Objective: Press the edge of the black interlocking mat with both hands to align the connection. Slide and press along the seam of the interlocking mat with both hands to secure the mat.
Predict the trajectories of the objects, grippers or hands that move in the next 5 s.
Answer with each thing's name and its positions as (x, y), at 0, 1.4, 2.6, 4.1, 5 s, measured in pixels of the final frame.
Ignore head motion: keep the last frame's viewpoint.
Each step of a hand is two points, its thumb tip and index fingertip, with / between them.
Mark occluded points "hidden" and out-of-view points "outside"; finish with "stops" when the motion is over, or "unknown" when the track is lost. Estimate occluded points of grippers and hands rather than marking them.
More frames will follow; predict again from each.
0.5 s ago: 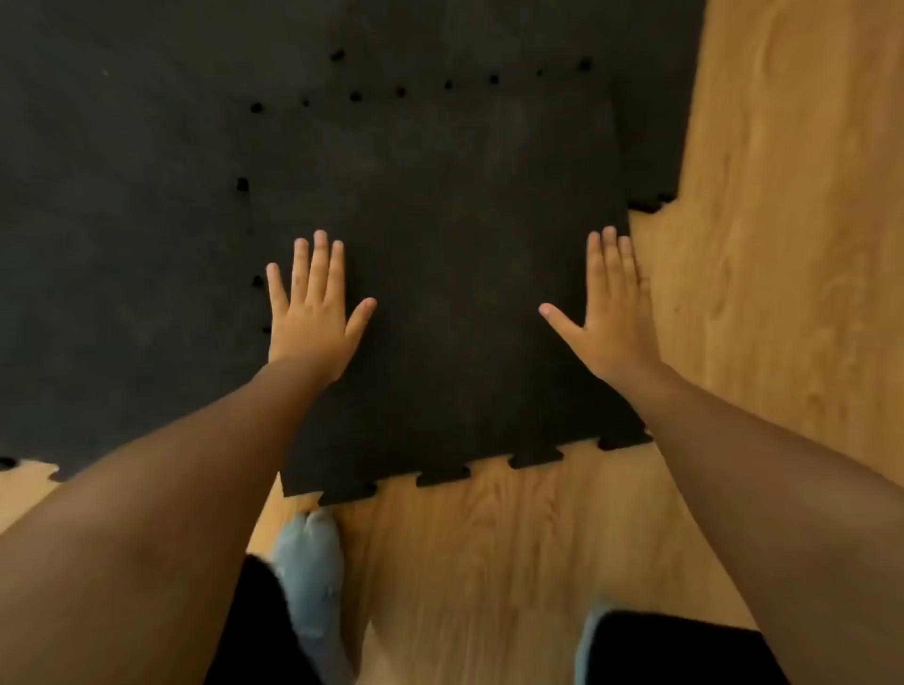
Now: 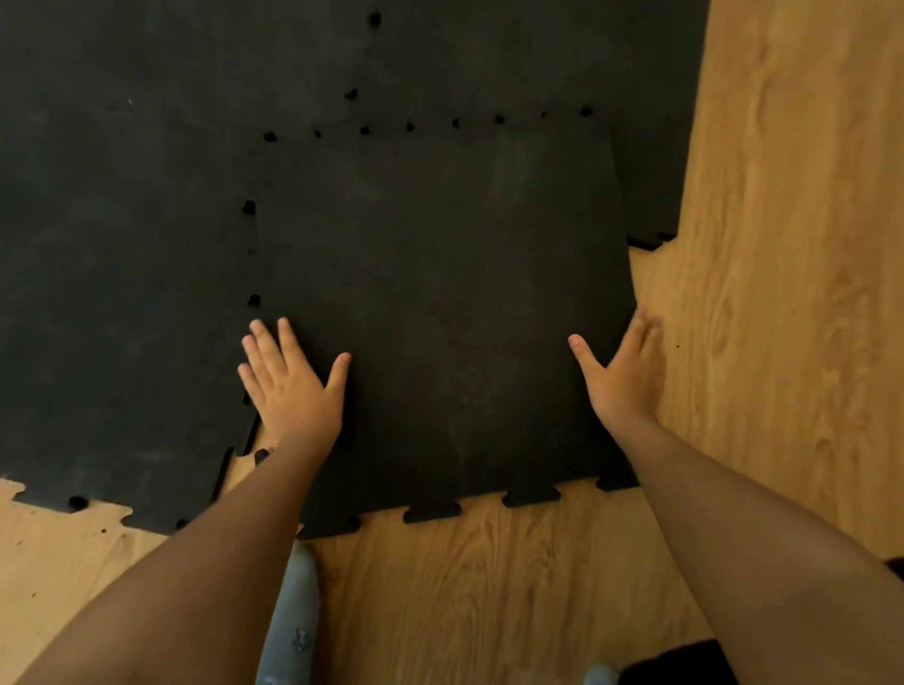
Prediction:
black interlocking mat tile: (449, 314) (469, 383) (467, 387) (467, 370) (467, 370)
left hand: (342, 355)/(275, 319) (282, 312)/(277, 339) (278, 382)/(243, 348) (246, 374)/(208, 348) (316, 333)/(279, 295)
right hand: (574, 336)/(648, 309) (639, 422)/(654, 447) (613, 437)/(688, 440) (256, 368)/(241, 317) (322, 246)/(340, 172)

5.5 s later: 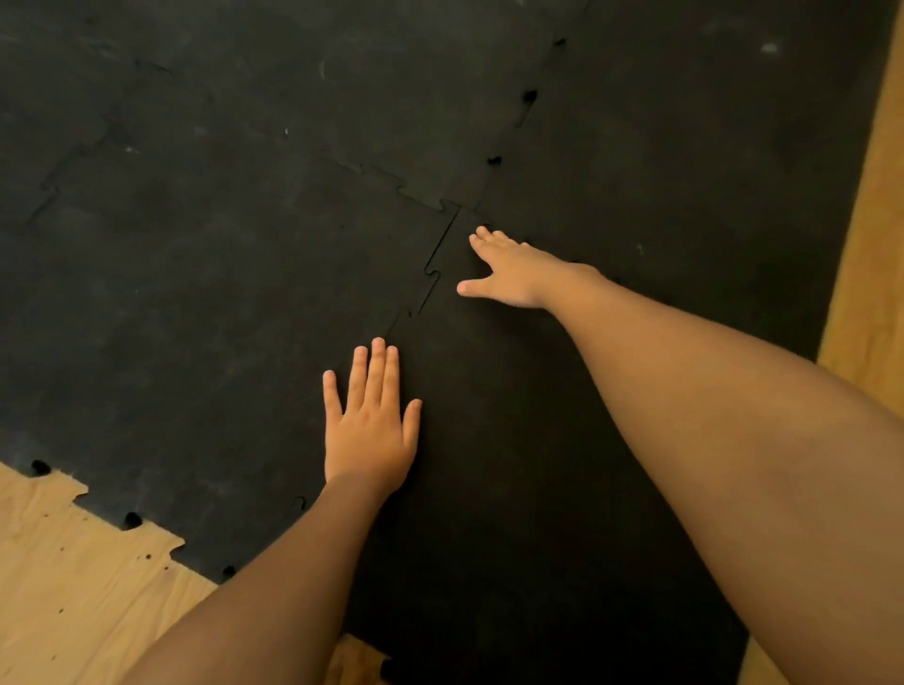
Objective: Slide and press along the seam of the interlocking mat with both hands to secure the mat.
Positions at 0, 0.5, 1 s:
left hand: (414, 396)/(387, 346) (554, 301)/(551, 254) (585, 310)/(582, 263)
right hand: (459, 288)/(477, 226) (552, 324)/(616, 280) (627, 311)/(681, 277)

